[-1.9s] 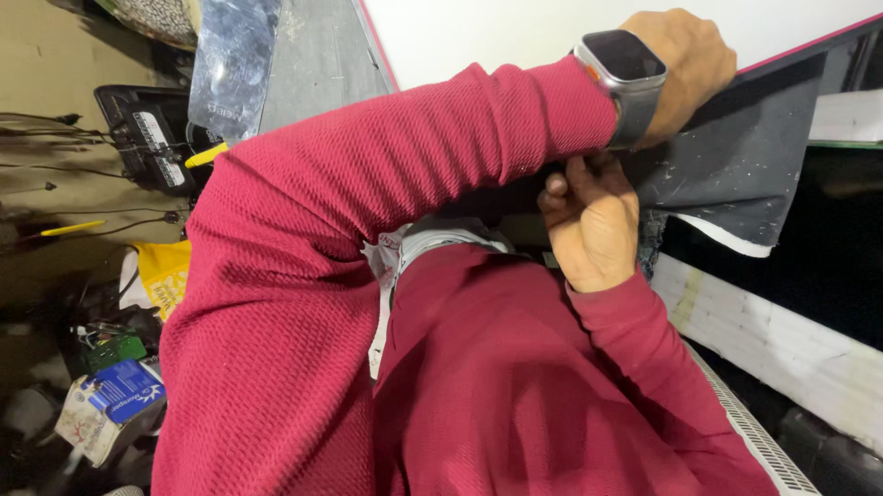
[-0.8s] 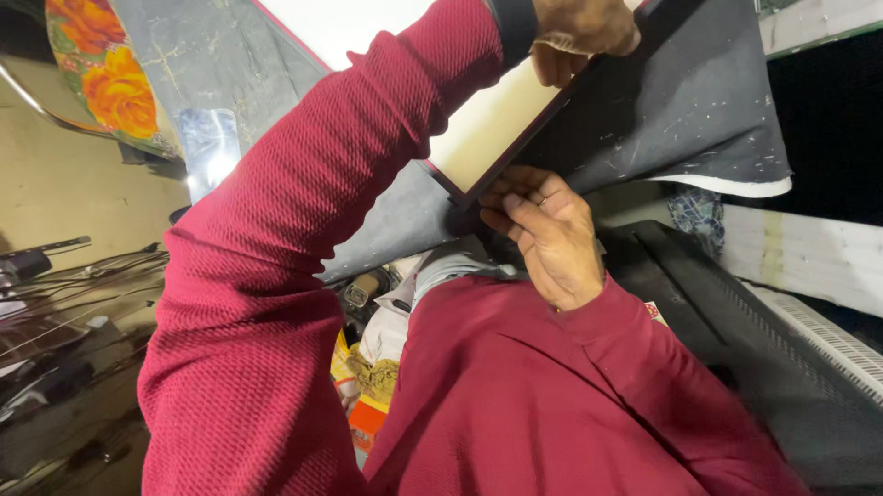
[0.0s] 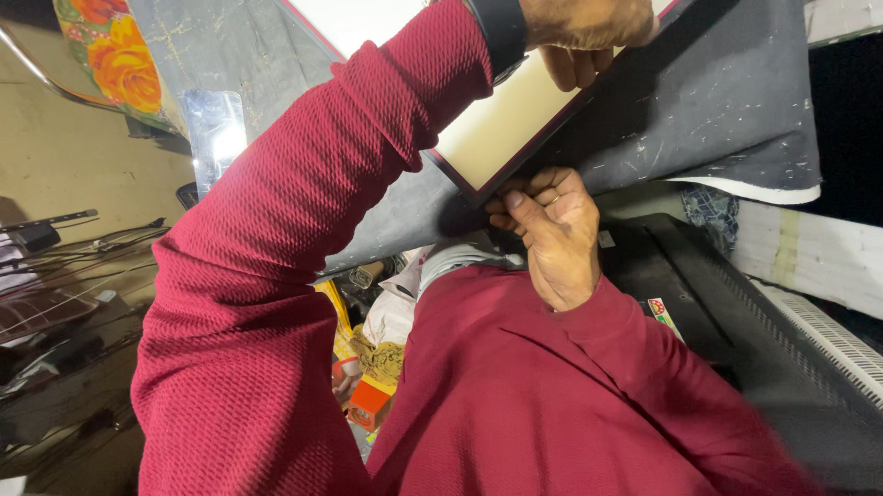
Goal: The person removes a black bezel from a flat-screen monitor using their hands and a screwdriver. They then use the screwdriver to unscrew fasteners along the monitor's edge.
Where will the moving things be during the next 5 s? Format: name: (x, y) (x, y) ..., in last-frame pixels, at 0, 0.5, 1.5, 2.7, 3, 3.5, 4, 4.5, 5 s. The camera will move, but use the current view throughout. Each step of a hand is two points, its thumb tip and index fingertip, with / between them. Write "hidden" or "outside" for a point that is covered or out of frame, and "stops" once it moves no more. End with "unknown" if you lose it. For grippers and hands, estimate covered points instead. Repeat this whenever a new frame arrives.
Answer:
flat-screen monitor panel with black and red bezel: (497, 94) (428, 25) (447, 44) outside outside (436, 7) outside hidden outside
left hand: (638, 40)/(612, 65) (644, 38)/(621, 48) (568, 106)/(569, 86) (511, 167)/(503, 136) (523, 165)/(516, 144) (510, 158)/(511, 150) (454, 160)/(443, 136) (172, 131)/(101, 77) (401, 151)/(360, 103)
right hand: (515, 194)/(529, 182) (501, 188)/(526, 184) (530, 192)/(537, 187) (623, 111)/(613, 99) (609, 88)/(606, 103) (583, 121)/(583, 112) outside outside (540, 95)/(529, 82)

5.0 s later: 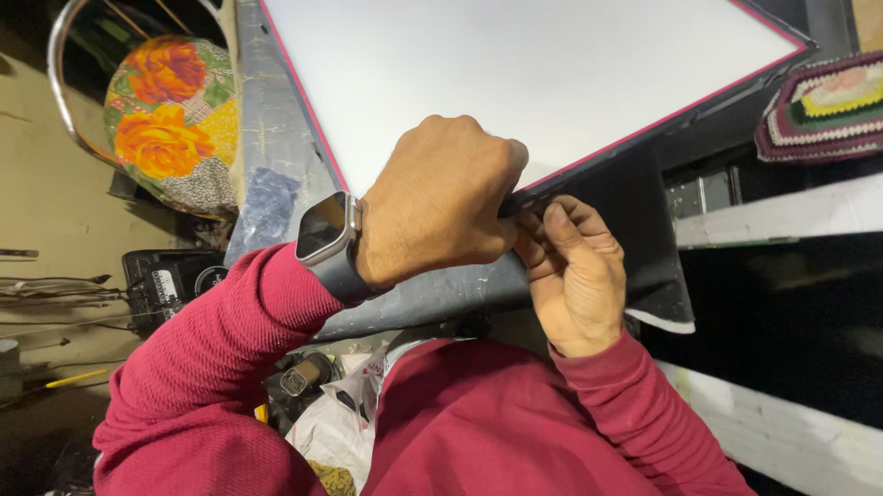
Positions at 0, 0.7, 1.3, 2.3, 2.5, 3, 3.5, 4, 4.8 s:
flat-screen monitor panel with black and red bezel: (497, 62) (490, 159) (469, 208) (471, 217) (470, 218) (462, 219) (457, 226) (477, 208) (464, 143)
left hand: (494, 223)/(484, 194) (515, 269)/(506, 249) (500, 282)/(498, 254) (525, 258)/(535, 240) (525, 261)/(536, 241) (524, 261)/(532, 244) (539, 272)/(542, 246) (530, 265)/(532, 245) (439, 305)/(441, 289)
right hand: (560, 215)/(554, 208) (558, 237)/(535, 256) (561, 254)/(528, 261) (486, 313)/(475, 308) (482, 314)/(475, 309) (486, 316)/(478, 310) (478, 313)/(480, 304) (493, 325)/(480, 320) (616, 261)/(617, 252)

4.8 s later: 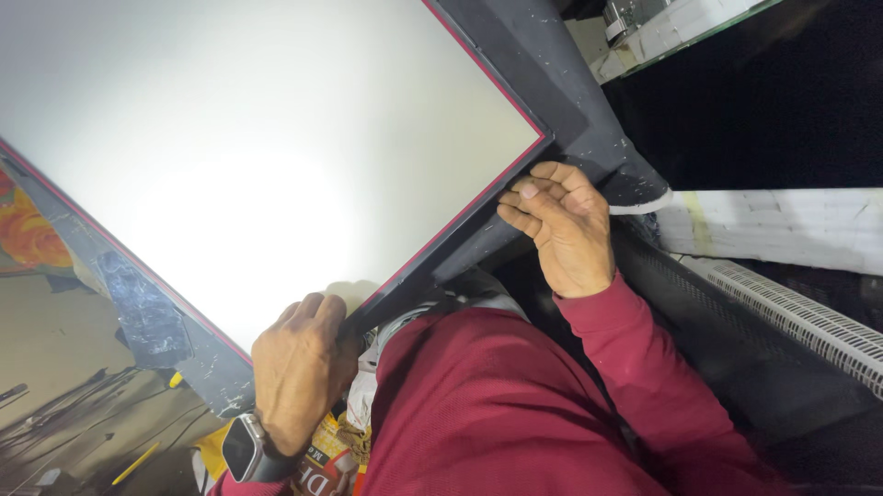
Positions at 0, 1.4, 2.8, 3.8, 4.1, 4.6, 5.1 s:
flat-screen monitor panel with black and red bezel: (262, 138) (251, 95) (265, 49) (238, 103) (232, 95) (194, 117) (205, 139)
left hand: (348, 335)/(338, 321) (474, 217)/(453, 204) (470, 255)/(461, 233) (465, 244)/(454, 232) (472, 243)/(465, 222) (452, 314)/(426, 297) (425, 226)/(405, 248)
right hand: (530, 188)/(530, 173) (565, 134)/(578, 152) (530, 199)/(529, 194) (446, 170)/(463, 158) (452, 149)/(459, 151) (413, 166)/(404, 209) (393, 92)/(382, 92)

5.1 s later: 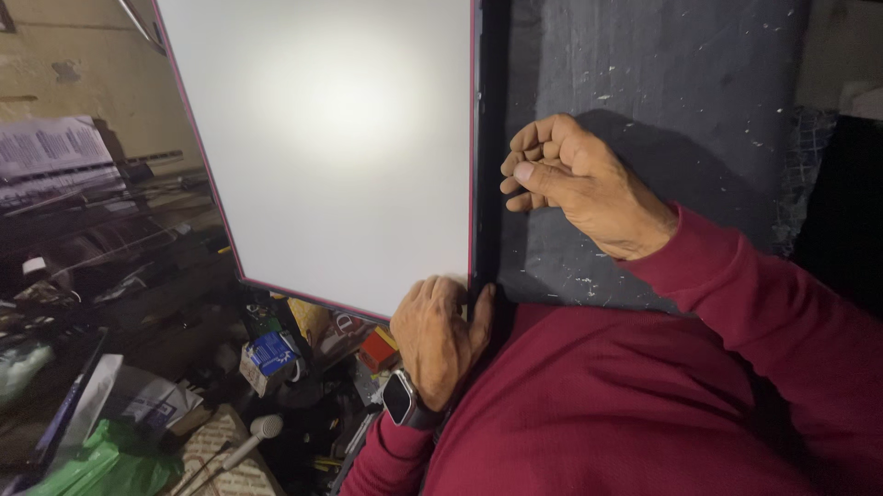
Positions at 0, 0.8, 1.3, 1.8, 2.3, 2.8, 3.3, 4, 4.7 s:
flat-screen monitor panel with black and red bezel: (338, 131) (329, 153) (312, 113) (308, 79) (311, 75) (285, 0) outside outside outside
left hand: (487, 291)/(460, 301) (479, 269)/(454, 284) (479, 239)/(453, 234) (480, 216)/(449, 193) (491, 147)/(454, 154) (490, 117)/(457, 105) (486, 13)/(457, 15) (498, 0)/outside outside
right hand: (522, 168)/(516, 151) (490, 207)/(507, 187) (487, 205)/(504, 183) (503, 70)/(516, 45) (484, 84)/(515, 56) outside outside outside outside

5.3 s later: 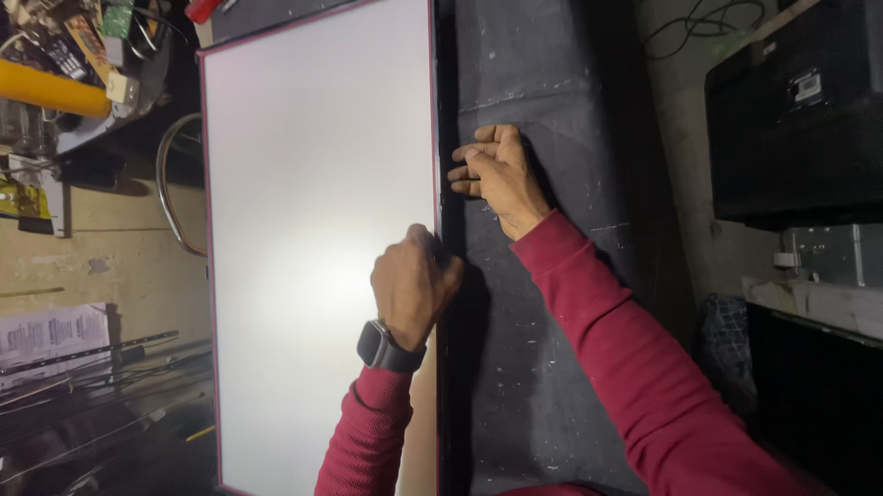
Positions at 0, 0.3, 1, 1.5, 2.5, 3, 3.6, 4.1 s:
flat-screen monitor panel with black and red bezel: (324, 248) (357, 255) (383, 258) (384, 247) (399, 232) (415, 220) (412, 240) (450, 242)
left hand: (447, 257)/(430, 255) (468, 324)/(450, 317) (515, 266)/(491, 269) (520, 264)/(491, 261) (522, 263)/(493, 262) (527, 266)/(492, 264) (532, 244)/(503, 237) (556, 303)/(538, 290)
right hand: (474, 151)/(478, 136) (513, 143)/(519, 125) (553, 190)/(561, 174) (549, 199)/(562, 190) (554, 201)/(564, 192) (538, 211)/(550, 201) (564, 176)/(573, 186) (638, 178)/(653, 171)

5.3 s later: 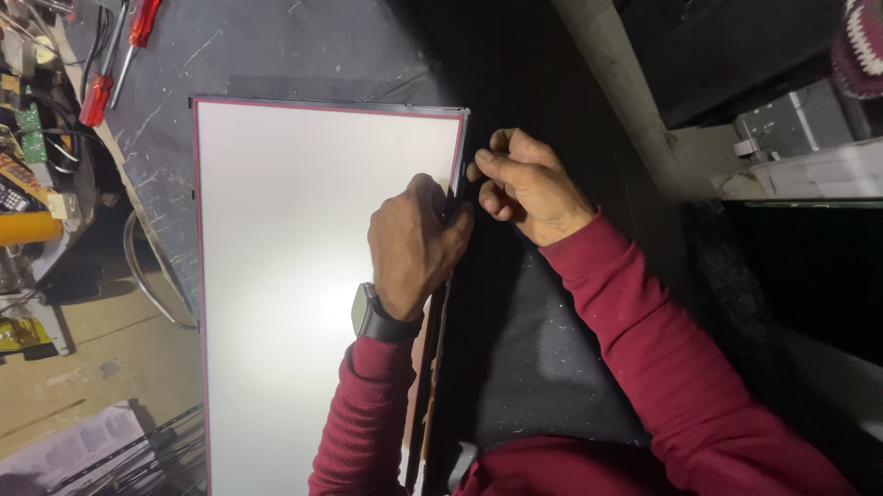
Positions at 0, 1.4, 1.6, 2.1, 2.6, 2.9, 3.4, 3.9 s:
flat-screen monitor panel with black and red bezel: (317, 296) (382, 348) (349, 396) (340, 397) (322, 403) (309, 406) (300, 400) (305, 395)
right hand: (484, 153)/(495, 151) (409, 223)/(393, 244) (396, 228)/(394, 240) (468, 284)/(475, 273) (478, 377)/(489, 367) (451, 397)/(462, 400) (443, 400)/(450, 399) (461, 390)/(467, 387)

